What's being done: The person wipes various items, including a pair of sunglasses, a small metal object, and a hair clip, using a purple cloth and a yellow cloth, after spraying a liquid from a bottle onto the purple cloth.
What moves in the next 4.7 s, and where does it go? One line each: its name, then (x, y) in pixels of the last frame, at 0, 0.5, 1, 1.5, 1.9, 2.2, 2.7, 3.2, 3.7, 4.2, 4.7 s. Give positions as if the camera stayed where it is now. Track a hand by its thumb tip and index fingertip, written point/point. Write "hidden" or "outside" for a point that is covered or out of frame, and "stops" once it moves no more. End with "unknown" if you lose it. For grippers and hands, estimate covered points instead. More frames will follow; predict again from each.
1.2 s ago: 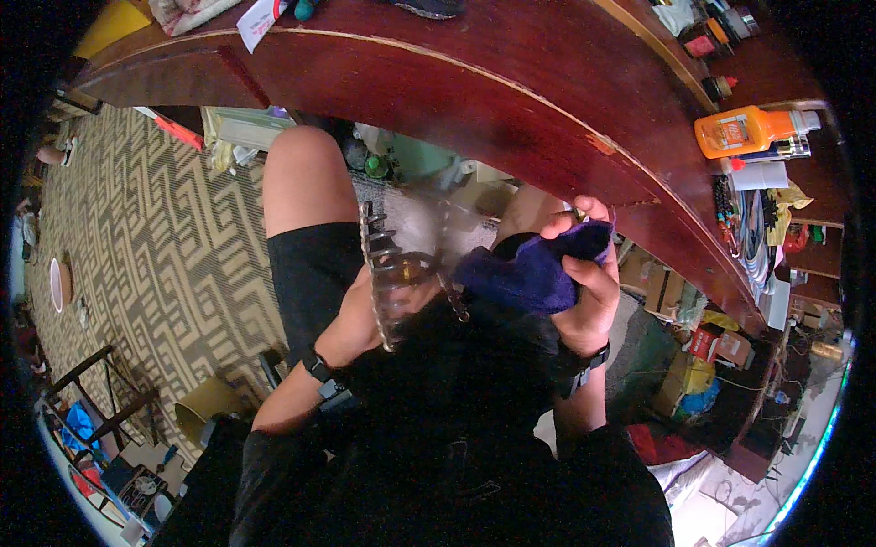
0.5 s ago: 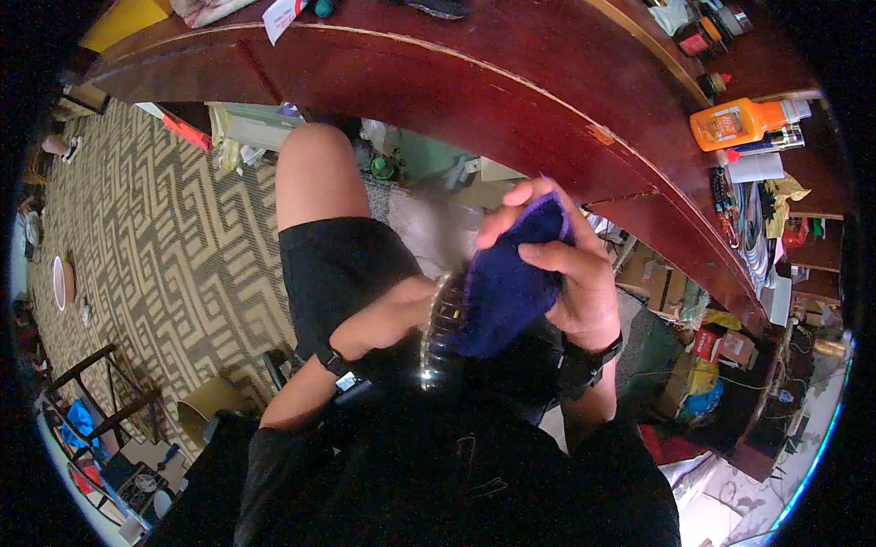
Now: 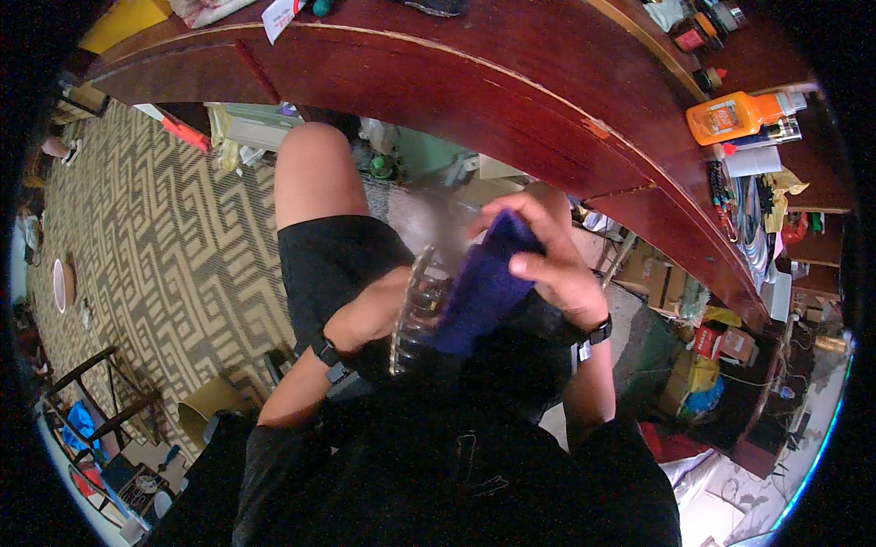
purple cloth: (486, 287) (468, 298) (461, 287) (470, 280) (481, 271) (475, 274) (475, 275) (481, 287) (461, 317) (443, 293) (420, 300)
pearl-edged claw hair clip: (418, 309) (428, 292) (430, 270) (440, 273) (443, 266) (439, 273) (451, 264) (453, 276) (440, 325) (413, 312) (393, 298)
left hand: (430, 292)/(444, 290) (425, 255)/(451, 273) (420, 232)/(456, 235) (439, 254)/(460, 240) (461, 293)/(460, 237) (458, 300)/(462, 249) (472, 304)/(467, 238) (473, 289)/(468, 236) (448, 279)/(456, 249) (442, 272)/(382, 207) (415, 282)/(390, 219)
right hand: (507, 267)/(491, 211) (473, 279)/(468, 266) (466, 263)/(467, 253) (468, 263)/(474, 255) (471, 258)/(486, 255) (462, 275)/(481, 269) (461, 273)/(484, 271) (448, 298)/(475, 275) (441, 343)/(458, 304) (428, 364)/(429, 332) (413, 365)/(406, 335)

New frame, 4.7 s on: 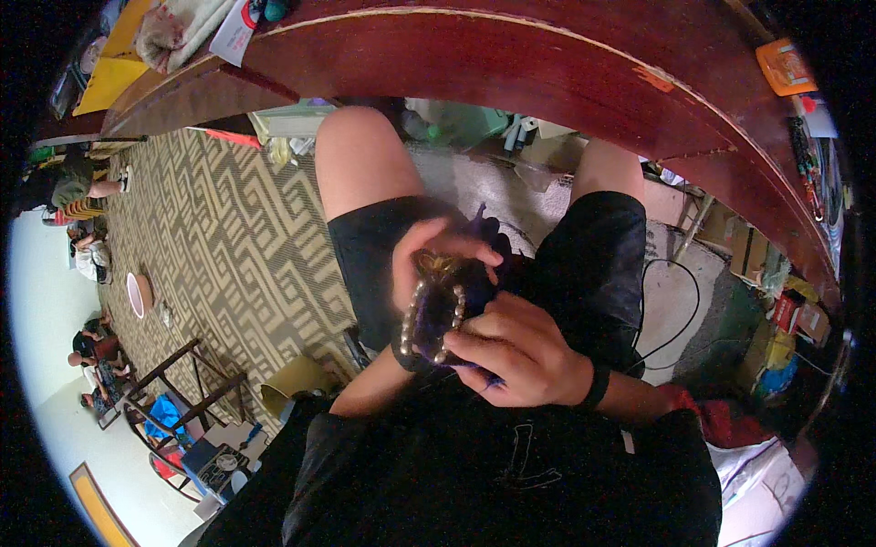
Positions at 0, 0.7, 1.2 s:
purple cloth: (465, 298) (551, 247) (534, 249)
pearl-edged claw hair clip: (435, 298) (520, 256) (512, 263)
left hand: (460, 278)/(426, 211) (484, 209)/(506, 212) (492, 186)/(494, 222)
right hand: (462, 364)/(446, 340) (545, 255)/(550, 239) (530, 254)/(538, 238)

